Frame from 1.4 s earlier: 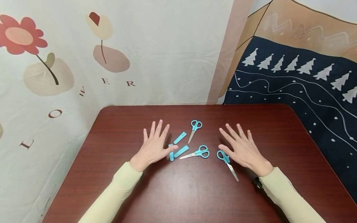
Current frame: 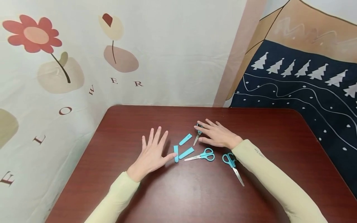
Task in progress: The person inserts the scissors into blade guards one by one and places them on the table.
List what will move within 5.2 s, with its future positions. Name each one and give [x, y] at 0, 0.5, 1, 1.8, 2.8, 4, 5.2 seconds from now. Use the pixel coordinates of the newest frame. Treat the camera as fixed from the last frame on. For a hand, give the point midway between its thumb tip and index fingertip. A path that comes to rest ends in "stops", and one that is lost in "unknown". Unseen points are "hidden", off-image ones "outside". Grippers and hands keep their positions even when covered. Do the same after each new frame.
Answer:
small blue-handled scissors: [199, 134] [202, 134] [207, 134] [212, 136] [216, 136] [219, 141] [214, 141]
left hand: [167, 143] [168, 142] [182, 138] [184, 139] [185, 139] [183, 142] [185, 142]
right hand: [192, 134] [197, 136] [203, 136] [207, 137] [212, 137] [215, 142] [209, 142]

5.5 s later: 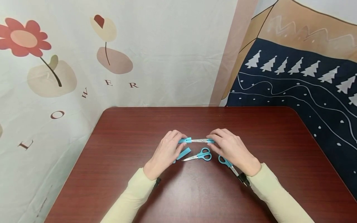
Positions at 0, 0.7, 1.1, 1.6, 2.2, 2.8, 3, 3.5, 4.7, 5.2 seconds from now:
small blue-handled scissors: [208, 141] [204, 142] [202, 142] stops
right hand: [203, 142] [200, 144] [199, 144] [197, 144] stops

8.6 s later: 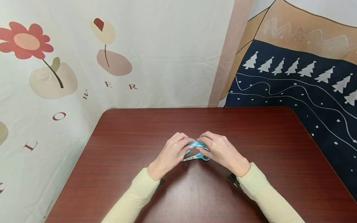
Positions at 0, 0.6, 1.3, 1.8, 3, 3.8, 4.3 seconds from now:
small blue-handled scissors: [197, 144] [198, 144] [197, 145] [196, 143] [182, 137] [180, 133] [183, 132]
blue blade guard: [191, 144] [190, 145] [191, 145] [189, 143] [173, 140] [173, 134] [178, 133]
left hand: [189, 145] [188, 146] [186, 146] [186, 145] [171, 141] [169, 135] [173, 134]
right hand: [193, 146] [194, 147] [193, 147] [192, 146] [202, 139] [211, 145] unknown

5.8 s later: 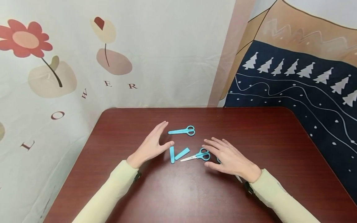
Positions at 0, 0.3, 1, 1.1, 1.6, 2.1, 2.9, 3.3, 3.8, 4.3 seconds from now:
blue-handled scissors: [196, 156] [196, 156] [197, 157] [197, 157] [200, 160] [205, 158] [214, 156] [216, 156] [217, 155] [215, 151]
left hand: [166, 132] [163, 137] [161, 145] [161, 146] [162, 149] [174, 151] [182, 151] [182, 155] [183, 156] [181, 152]
right hand: [199, 156] [195, 158] [192, 159] [193, 159] [198, 162] [205, 160] [212, 158] [213, 158] [215, 158] [212, 153]

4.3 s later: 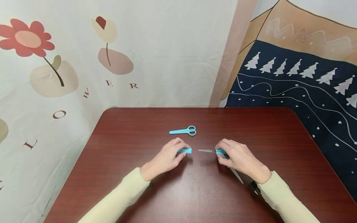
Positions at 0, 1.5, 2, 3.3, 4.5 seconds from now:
blue-handled scissors: [216, 151] [209, 151] [210, 151] [206, 151] [202, 151]
right hand: [213, 153] [206, 153] [206, 153] [202, 153] [199, 153]

